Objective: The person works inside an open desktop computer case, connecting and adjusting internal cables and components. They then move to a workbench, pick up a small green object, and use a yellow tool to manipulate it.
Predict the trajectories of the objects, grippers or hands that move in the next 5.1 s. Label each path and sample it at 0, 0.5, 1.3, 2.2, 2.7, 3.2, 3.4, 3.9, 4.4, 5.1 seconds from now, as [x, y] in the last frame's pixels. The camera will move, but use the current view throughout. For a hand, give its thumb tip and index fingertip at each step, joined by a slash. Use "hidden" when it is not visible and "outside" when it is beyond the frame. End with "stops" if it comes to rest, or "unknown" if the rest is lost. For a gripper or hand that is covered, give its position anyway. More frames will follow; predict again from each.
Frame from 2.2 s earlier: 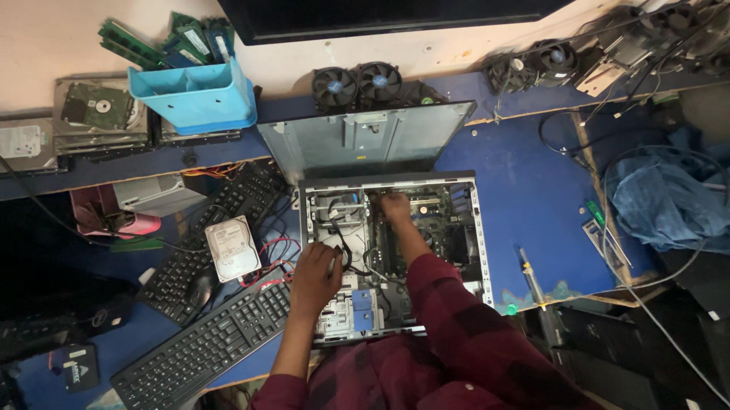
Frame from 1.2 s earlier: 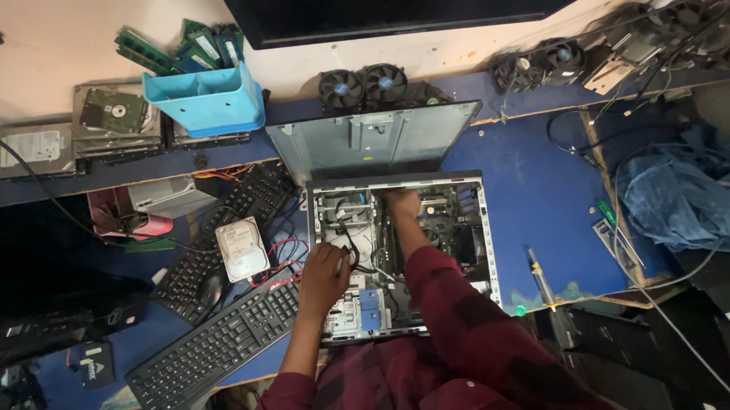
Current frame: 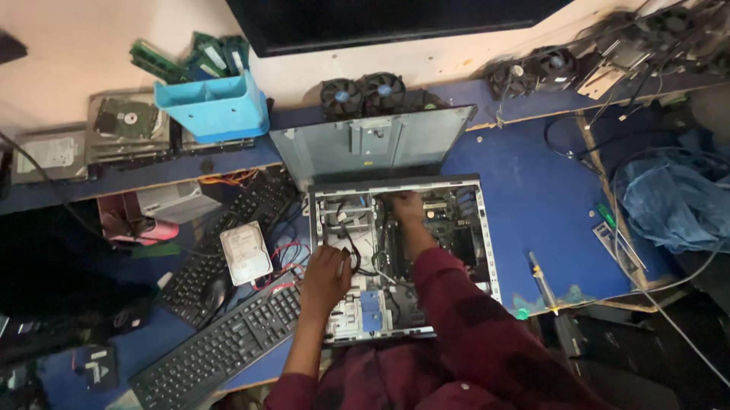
right hand: [384, 198]/[395, 197] [383, 209]/[382, 194] [380, 212]/[375, 195] [381, 215]/[378, 204] [381, 215]/[379, 197] [383, 210]/[381, 203] [384, 214]/[379, 199] [382, 216]/[381, 201] [381, 217]/[381, 210] [378, 223]/[380, 200]

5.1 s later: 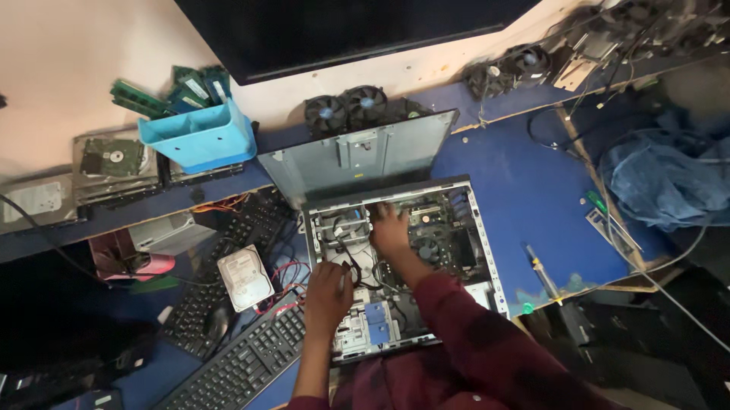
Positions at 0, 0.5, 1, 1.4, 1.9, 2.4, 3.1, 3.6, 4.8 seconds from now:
red SATA cable: [289, 265] [289, 265] [289, 265] [289, 265] [289, 265] [299, 281] [287, 288] [295, 277] [315, 272]
left hand: [349, 274]/[346, 271] [349, 276]/[347, 270] [348, 277]/[346, 272] [349, 275]/[348, 272] [349, 279]/[348, 275] [318, 276]/[309, 266] [304, 302]/[306, 300] [319, 288]/[317, 290] [339, 296]/[340, 286]
right hand: [375, 234]/[374, 210] [374, 235]/[373, 218] [376, 231]/[376, 223] [363, 361]/[347, 341] outside [460, 231]/[456, 228] [452, 257]/[457, 250] [451, 261]/[456, 254] [474, 245]/[471, 250]

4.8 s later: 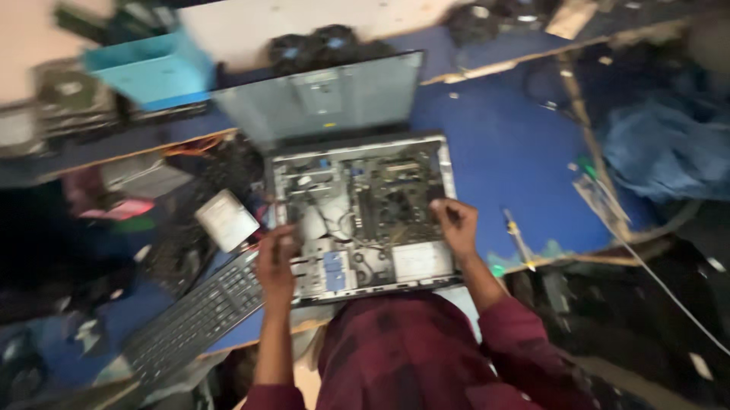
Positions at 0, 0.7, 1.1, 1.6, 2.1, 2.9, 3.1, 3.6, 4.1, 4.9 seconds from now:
open desktop computer case: [363, 219] [358, 221] [353, 226] [348, 224] [344, 222] [346, 196] stops
red SATA cable: [269, 216] [267, 246] [267, 246] hidden hidden hidden hidden hidden hidden hidden
left hand: [286, 239]/[289, 230] [286, 259]/[254, 262] [292, 274]/[269, 287] [290, 267]/[236, 275] [299, 267]/[265, 255] [388, 304]/[396, 293] [422, 313]/[431, 302] [471, 377]/[475, 371] [482, 399]/[478, 389] outside
right hand: [435, 200]/[433, 205] [444, 211]/[451, 204] [445, 202]/[447, 199] [432, 196]/[435, 192] [431, 193]/[433, 188] [488, 397]/[490, 373] outside outside outside outside

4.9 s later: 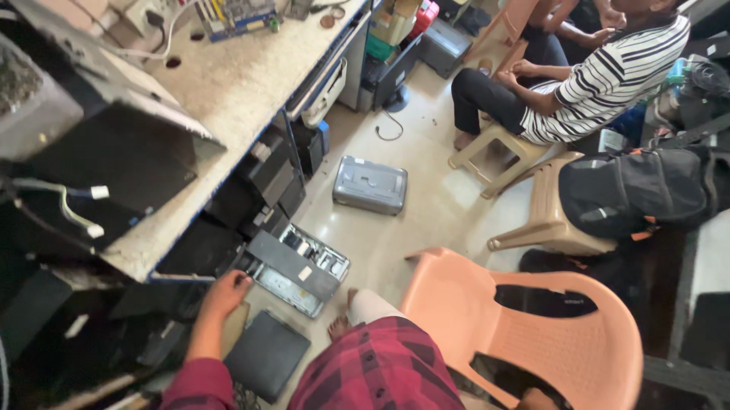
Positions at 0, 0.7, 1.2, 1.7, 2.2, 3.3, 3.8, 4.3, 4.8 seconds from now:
small green spool: hidden [271, 28] [271, 28] [271, 28] [271, 30] [267, 131] [287, 106] [275, 111] [264, 88]
left hand: [253, 276]/[247, 272] [327, 231]/[324, 236] [314, 140]/[309, 139] [294, 46]/[289, 46] [276, 13]/[264, 16] [274, 119]/[262, 126] [296, 94]/[284, 96] [284, 86]/[273, 94] [270, 70]/[257, 69]
right hand: [508, 375]/[521, 362] [466, 171]/[468, 168] [405, 120]/[400, 119] [356, 63]/[357, 64] [312, 28]/[311, 29] [283, 78]/[281, 80] [274, 87]/[275, 89] [282, 95]/[280, 100] [276, 61]/[271, 58]

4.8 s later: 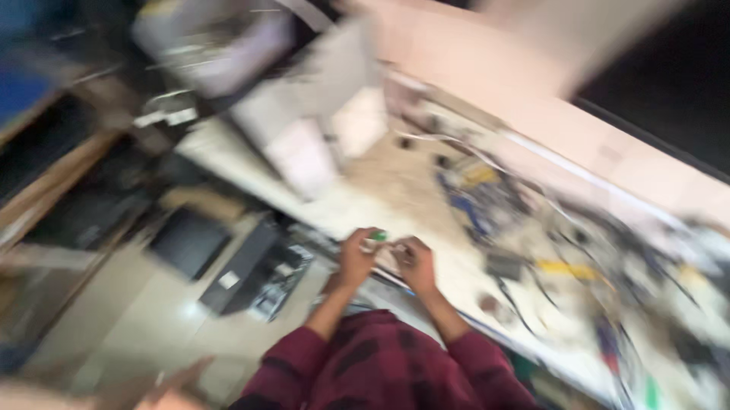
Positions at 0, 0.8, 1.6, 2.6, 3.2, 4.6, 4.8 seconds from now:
small green spool: [376, 237] [463, 286] [452, 271] hidden hidden [442, 238] [442, 238]
open cardboard box: outside outside outside outside outside [373, 240] [384, 232]
left hand: [383, 245]/[379, 231] [461, 289]/[476, 285] [450, 276]/[463, 270] [430, 249]/[439, 243] [460, 276]/[473, 255] [376, 201]/[373, 166] [396, 203]/[400, 172]
right hand: [395, 252]/[395, 247] [451, 290]/[457, 288] outside outside outside [513, 290]/[526, 289] [536, 264]/[557, 268]

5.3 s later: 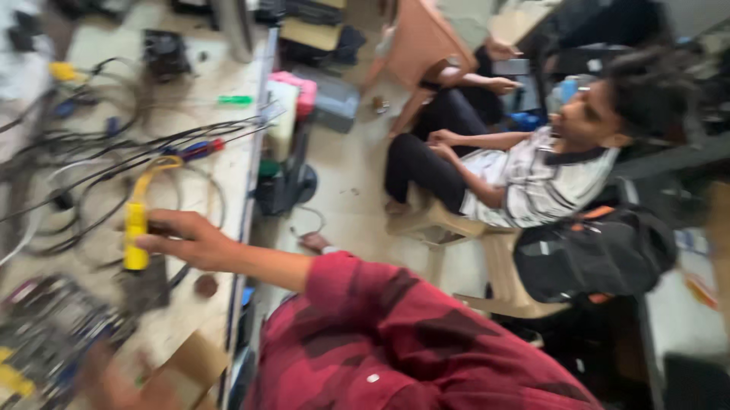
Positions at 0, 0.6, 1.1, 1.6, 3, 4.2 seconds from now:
open cardboard box: [182, 376] outside stops
yellow soldering iron: [136, 236] [159, 261] [156, 270] [156, 273] [106, 197] [98, 275]
left hand: [150, 349]/[125, 344] [162, 339]/[141, 333] [160, 353]/[149, 346] [164, 354]/[156, 345] outside outside
right hand: [148, 241]/[133, 225] [162, 260]/[145, 256] [164, 264]/[148, 260] [164, 265]/[149, 263] [112, 194]/[99, 185] [124, 300]/[116, 285]

